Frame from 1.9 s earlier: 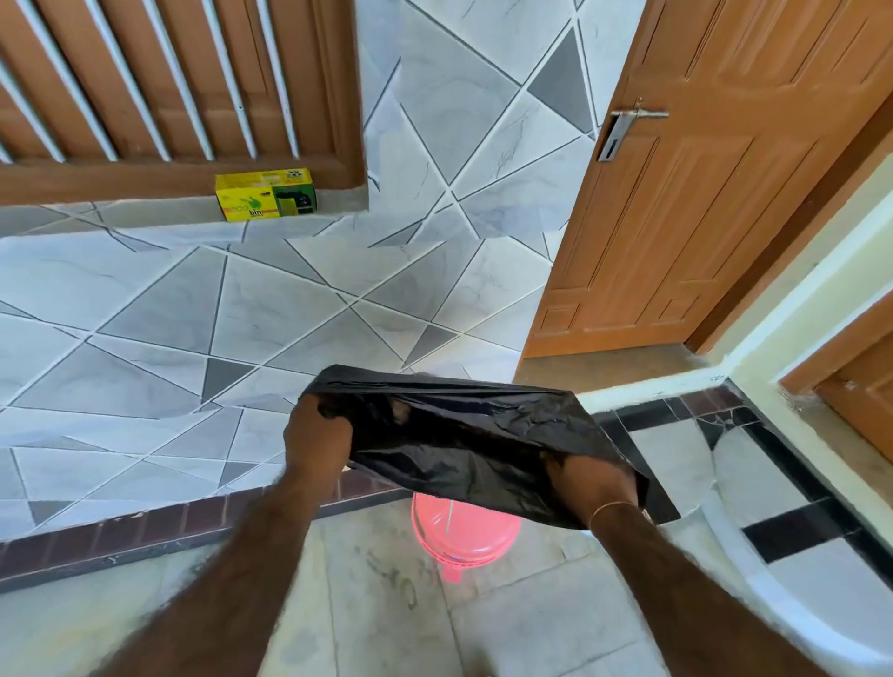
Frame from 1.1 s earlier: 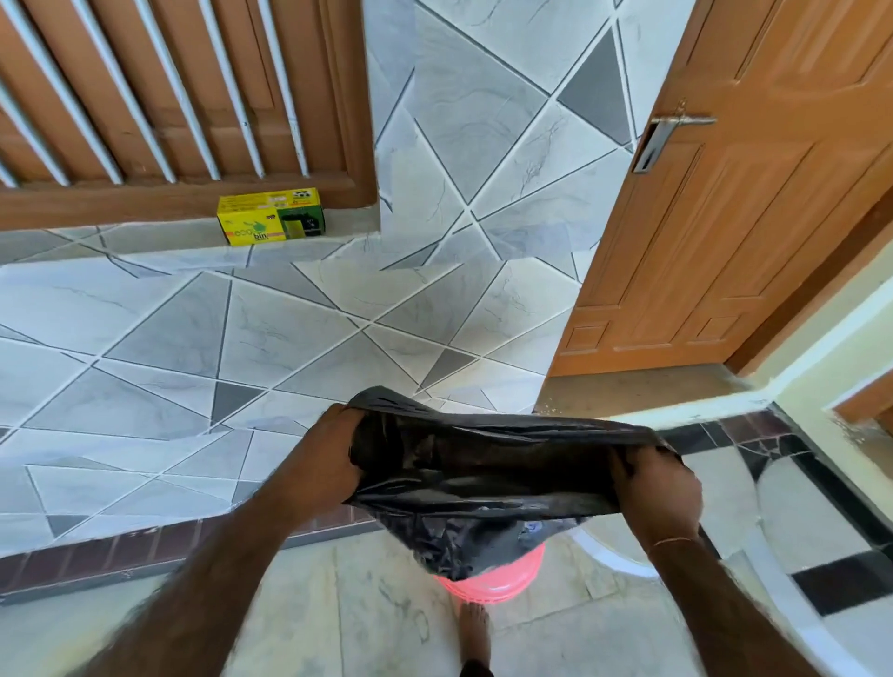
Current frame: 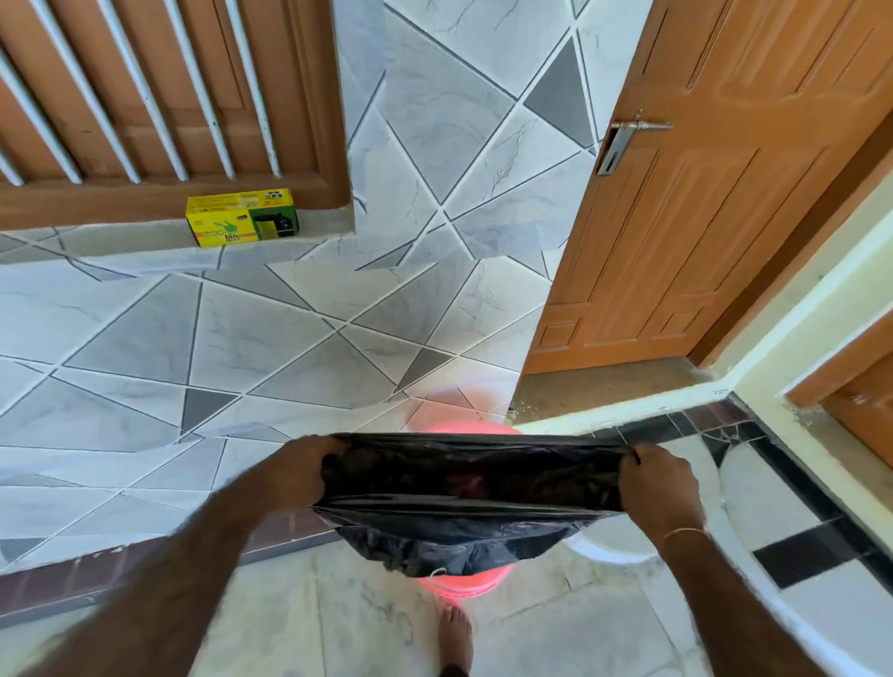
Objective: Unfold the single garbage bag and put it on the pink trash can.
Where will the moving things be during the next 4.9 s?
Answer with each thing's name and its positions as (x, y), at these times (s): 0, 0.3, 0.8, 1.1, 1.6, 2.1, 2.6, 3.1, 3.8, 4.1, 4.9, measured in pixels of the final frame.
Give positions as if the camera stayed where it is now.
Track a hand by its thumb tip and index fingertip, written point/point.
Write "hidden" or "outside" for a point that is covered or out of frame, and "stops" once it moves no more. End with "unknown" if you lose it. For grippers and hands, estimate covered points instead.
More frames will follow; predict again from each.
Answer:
black garbage bag: (460, 500) (478, 494) (472, 515) (480, 509) (482, 483) (464, 517) (469, 513) (466, 496) (461, 518) (459, 509) (465, 510)
left hand: (309, 479)/(350, 451) (369, 519)/(389, 477) (381, 546)/(391, 504) (404, 518)/(417, 490) (403, 485)/(416, 459) (403, 554)/(402, 513) (402, 531)/(412, 499) (407, 508)/(415, 475) (400, 546)/(418, 524) (415, 525)/(421, 522) (424, 496)/(436, 478)
right hand: (636, 458)/(632, 475) (614, 471)/(609, 479) (582, 500)/(575, 514) (582, 488)/(571, 498) (583, 488)/(580, 497) (555, 522)/(551, 530) (549, 492)/(553, 512) (534, 485)/(545, 485) (480, 521)/(492, 481) (482, 524)/(492, 482) (492, 505)/(492, 477)

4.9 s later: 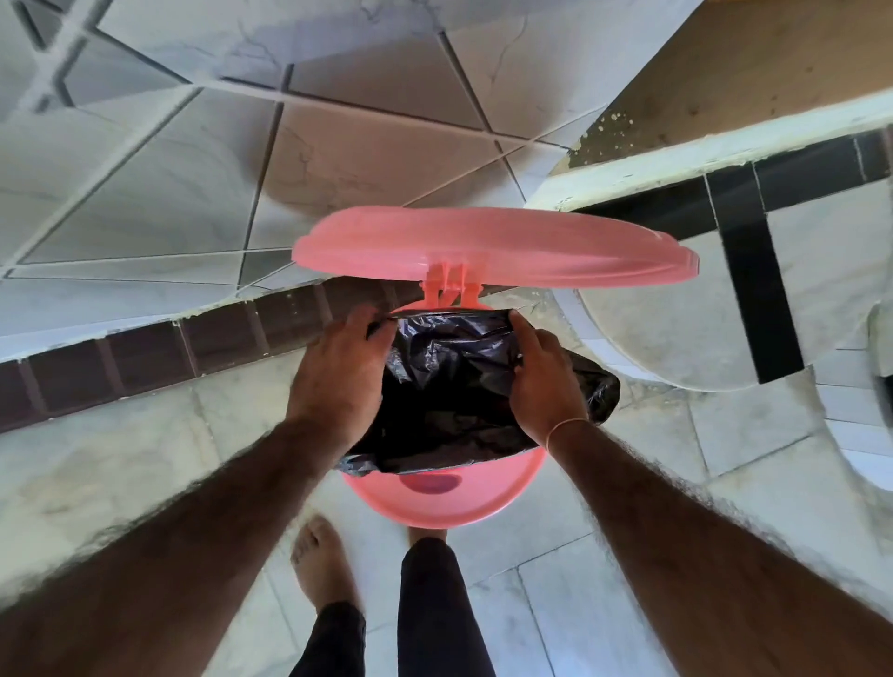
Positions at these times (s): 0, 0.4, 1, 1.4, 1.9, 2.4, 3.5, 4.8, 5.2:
black garbage bag: (453, 394) (445, 388) (441, 392) (439, 386) (445, 415) stops
left hand: (355, 374)/(384, 325) (353, 343)/(387, 310) (349, 403)/(371, 374) (365, 506)/(380, 496) (379, 558)/(381, 550) (372, 581)/(393, 569) (311, 429)/(300, 414) (372, 368)/(363, 333) (334, 390)/(323, 371)
right hand: (511, 371)/(516, 310) (524, 369)/(509, 313) (531, 368)/(524, 347) (549, 399)/(542, 382) (532, 458)/(547, 435) (518, 420)/(554, 375) (558, 362)/(551, 384) (501, 355)/(509, 354) (570, 353)/(576, 360)

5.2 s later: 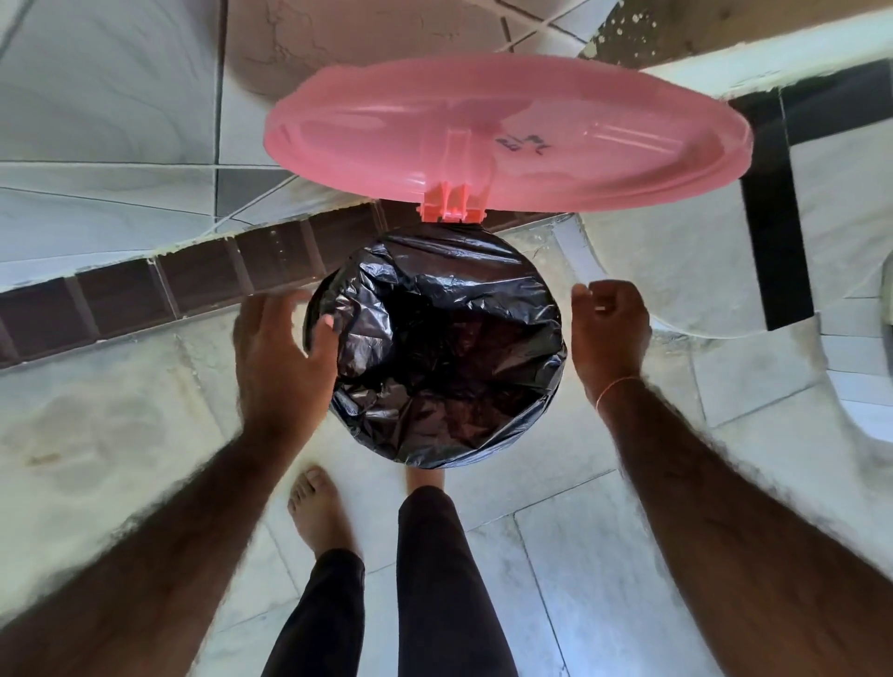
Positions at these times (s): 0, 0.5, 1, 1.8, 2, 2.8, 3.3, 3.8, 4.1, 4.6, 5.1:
black garbage bag: (440, 346) (438, 351) (434, 339) (437, 346) (436, 343) (436, 346) (436, 348) (433, 354) (433, 354) (432, 363) (424, 450)
left hand: (322, 320)/(309, 301) (358, 438)/(348, 415) (416, 434)/(424, 396) (375, 375)/(386, 366) (383, 373)/(392, 362) (384, 372)/(401, 321) (354, 359)/(354, 317) (315, 391)/(299, 388) (338, 401)/(351, 430) (307, 405)/(315, 440) (166, 467)/(187, 522)
right hand: (578, 284)/(582, 293) (534, 395)/(519, 390) (460, 395)/(453, 371) (491, 362)/(487, 329) (472, 368)/(465, 335) (478, 394)/(464, 340) (524, 331)/(519, 311) (554, 397)/(556, 404) (550, 400)/(525, 414) (553, 402)/(541, 426) (663, 546)/(632, 502)

